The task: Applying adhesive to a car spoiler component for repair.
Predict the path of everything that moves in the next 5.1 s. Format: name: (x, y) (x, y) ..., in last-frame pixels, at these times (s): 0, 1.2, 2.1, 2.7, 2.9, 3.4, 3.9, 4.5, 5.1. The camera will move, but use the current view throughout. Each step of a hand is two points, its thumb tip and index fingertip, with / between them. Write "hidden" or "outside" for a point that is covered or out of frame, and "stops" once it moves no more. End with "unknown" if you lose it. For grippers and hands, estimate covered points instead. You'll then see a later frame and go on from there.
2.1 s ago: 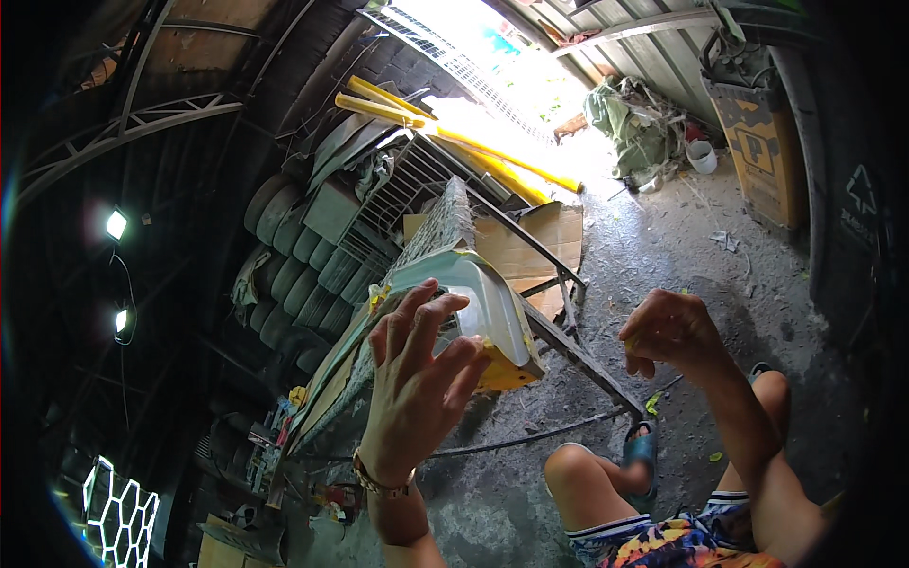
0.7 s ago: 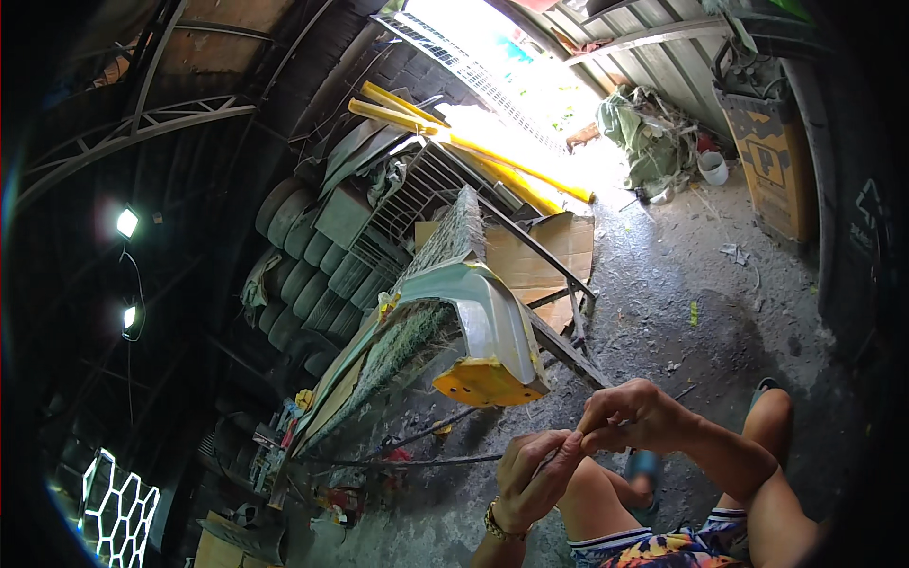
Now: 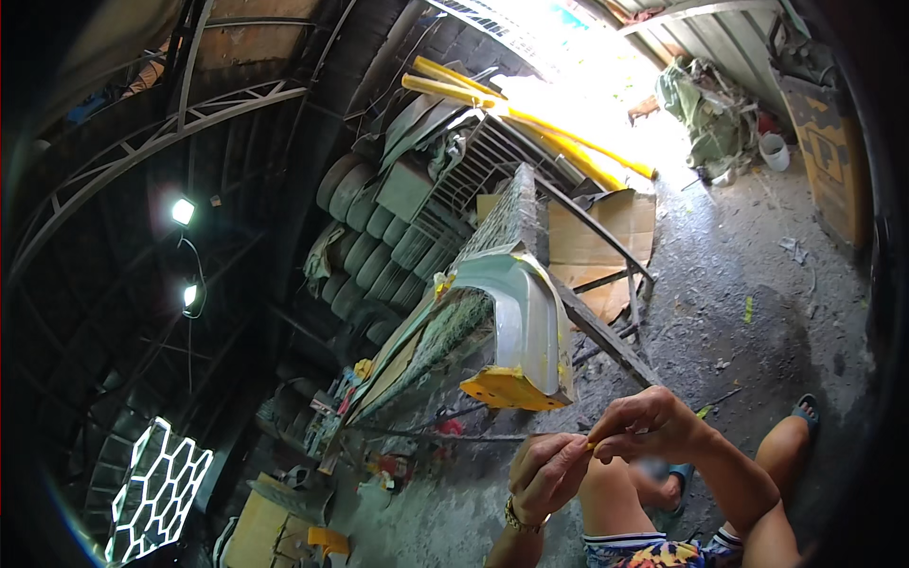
small yellow adhesive strip: (588, 444) (562, 464) hidden hidden hidden hidden hidden hidden hidden
left hand: (594, 441)/(585, 436) (571, 457)/(552, 457) (585, 421)/(571, 420) (577, 413)/(565, 412) (577, 414)/(565, 411) (577, 410)/(564, 408) (574, 411)/(561, 412) (577, 412)/(562, 415) (567, 411)/(553, 413)
right hand: (600, 450)/(593, 442) (635, 396)/(633, 389) (527, 384)/(533, 368) (521, 381)/(524, 369) (525, 385)/(530, 371) (526, 370)/(523, 332) (580, 360)/(578, 346) (548, 373)/(551, 351) (567, 337)/(570, 327)

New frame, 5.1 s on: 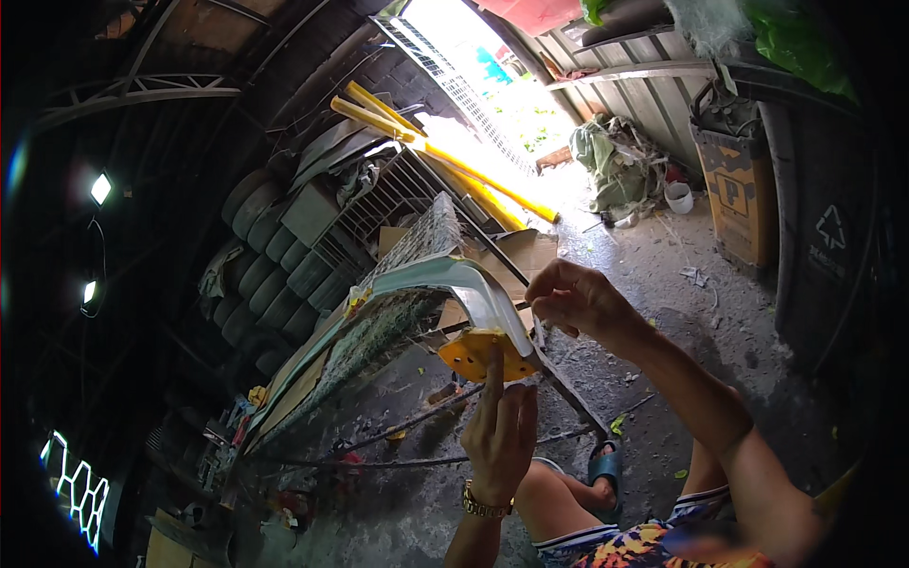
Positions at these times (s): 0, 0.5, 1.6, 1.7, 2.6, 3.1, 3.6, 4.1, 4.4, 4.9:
small yellow adhesive strip: hidden hidden (422, 369) (418, 372) hidden hidden hidden hidden (540, 438) hidden
left hand: (531, 388)/(520, 389) (454, 400)/(447, 388) (424, 381)/(430, 376) (420, 381)/(426, 376) (419, 383)/(430, 376) (423, 378)/(430, 373) (421, 381)/(427, 376) (417, 378)/(424, 369) (526, 432)/(524, 409) (543, 449)/(511, 405)
right hand: (535, 308)/(533, 302) (535, 401)/(549, 387) (464, 490)/(490, 439) (462, 493)/(488, 442) (459, 500)/(489, 447) (457, 484)/(484, 430) (464, 476)/(491, 423) (522, 435)/(536, 410) (578, 398)/(558, 390) (611, 415)/(584, 422)

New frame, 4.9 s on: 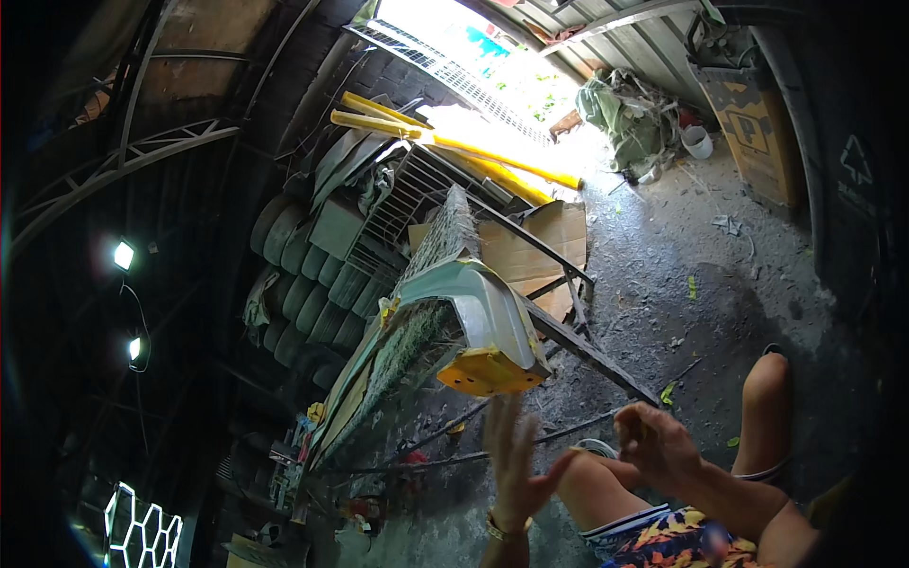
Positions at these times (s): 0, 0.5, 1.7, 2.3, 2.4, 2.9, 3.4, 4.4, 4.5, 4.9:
small yellow adhesive strip: hidden hidden (648, 398) (593, 382) (583, 378) (526, 359) (509, 347) hidden hidden hidden
left hand: (571, 451)/(528, 414) (484, 360)/(417, 335) (648, 411)/(569, 398) (632, 450)/(589, 411) (595, 451)/(561, 418) (559, 437)/(534, 412) (550, 386)/(533, 366) (601, 378)/(586, 362) (602, 380)/(587, 363) (615, 388)/(607, 370)
right hand: (645, 405)/(617, 415) (650, 290)/(627, 319) (662, 360)/(628, 380) (642, 345)/(633, 344) (582, 350)/(591, 345) (523, 368)/(547, 344) (522, 355)/(542, 336) (535, 365)/(552, 322) (549, 371)/(559, 326) (557, 398)/(509, 343)

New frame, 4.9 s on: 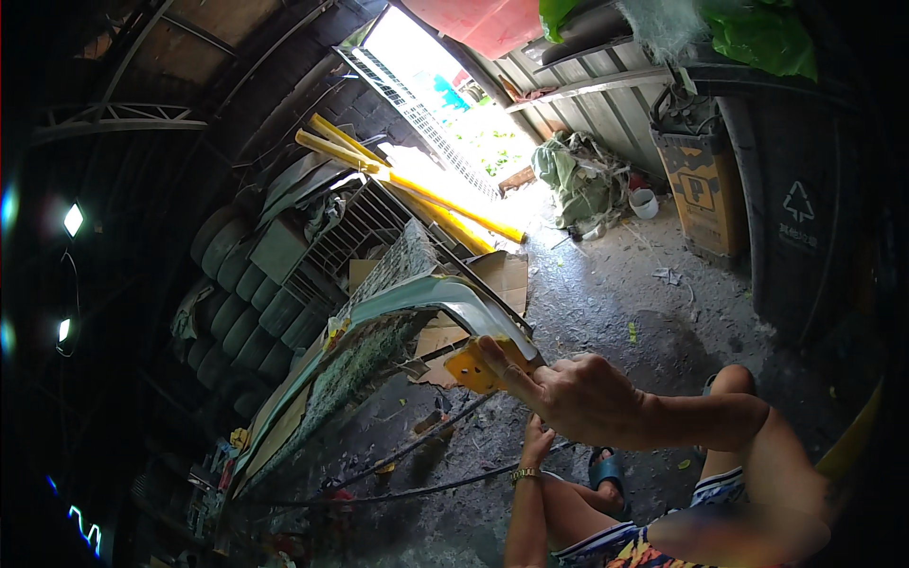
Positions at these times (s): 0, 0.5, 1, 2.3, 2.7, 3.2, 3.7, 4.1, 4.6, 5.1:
small yellow adhesive strip: hidden hidden hidden hidden hidden hidden (564, 386) (562, 408) (548, 414) (544, 413)
left hand: (558, 422)/(548, 406) (557, 427)/(548, 412) (563, 444)/(558, 437) (559, 450)/(552, 444) (566, 449)/(559, 444) (560, 455)/(554, 451) (564, 408)/(548, 391) (574, 414)/(564, 404) (552, 418)/(548, 411) (540, 418)/(537, 413)
right hand: (532, 403)/(495, 343) (600, 416)/(612, 408) (584, 362)/(578, 360) (594, 353)/(595, 354) (572, 345)/(575, 355) (567, 345)/(570, 346) (566, 386)/(564, 382) (564, 406)/(567, 404) (550, 407)/(553, 411) (548, 402)/(549, 406)

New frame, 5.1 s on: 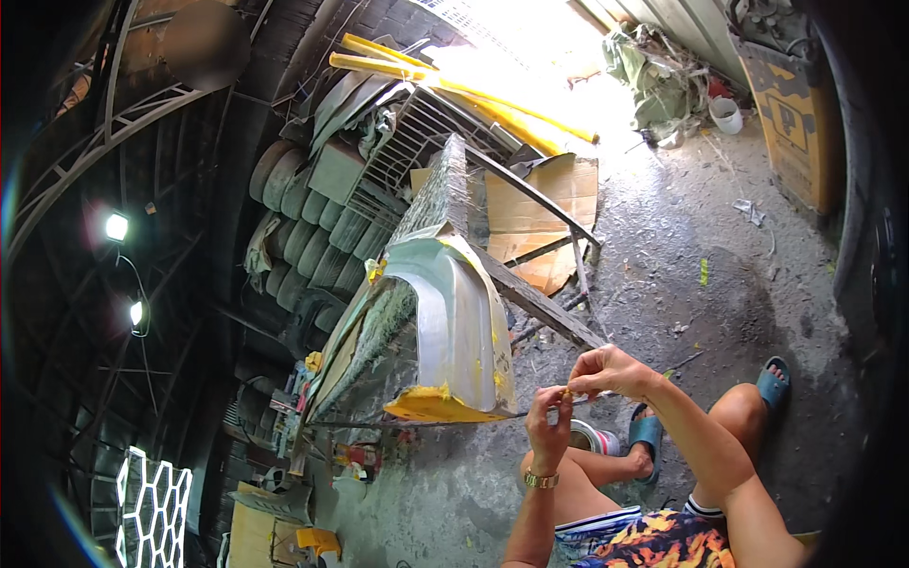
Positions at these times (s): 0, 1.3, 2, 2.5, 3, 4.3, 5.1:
small yellow adhesive strip: (568, 392) (536, 406) (536, 409) (551, 443) (555, 458) (512, 435) (515, 434)
left hand: (565, 394)/(562, 388) (537, 410)/(536, 405) (538, 412)/(537, 406) (552, 442)/(559, 438) (547, 447)/(558, 452) (512, 431)/(496, 425) (509, 436)/(499, 431)
right hand: (572, 385)/(574, 386) (511, 366)/(498, 355) (539, 382)/(522, 374) (566, 463)/(556, 447) (563, 464)/(559, 457) (516, 405)/(510, 390) (512, 403)/(510, 395)

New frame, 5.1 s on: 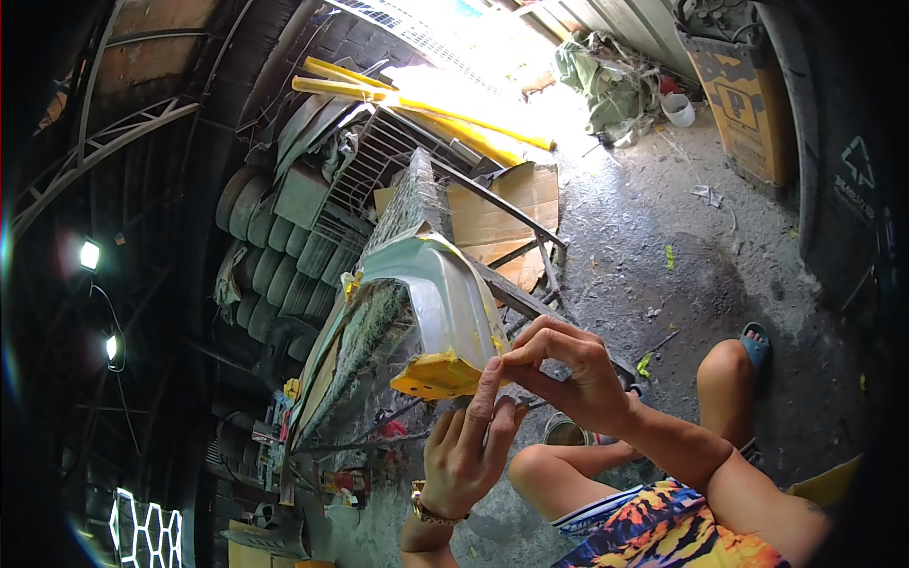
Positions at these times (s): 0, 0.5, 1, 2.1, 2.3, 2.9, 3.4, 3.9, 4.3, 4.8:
small yellow adhesive strip: (518, 405) (521, 408) (523, 408) (529, 405) (529, 407) (525, 408) (601, 447) hidden hidden hidden
left hand: (512, 410)/(503, 402) (520, 409)/(504, 395) (523, 411)/(505, 396) (521, 412)/(506, 400) (520, 416)/(505, 403) (515, 416)/(503, 406) (588, 451)/(588, 437) (592, 486)/(585, 468) (567, 473)/(571, 471) (575, 465)/(583, 457)
right hand: (512, 371)/(509, 362) (508, 359)/(506, 349) (507, 364)/(518, 354) (512, 345)/(527, 330) (524, 370)/(527, 352) (536, 384)/(529, 360) (604, 445)/(597, 416) (586, 473)/(580, 456) (566, 468)/(548, 455) (575, 471)/(552, 422)

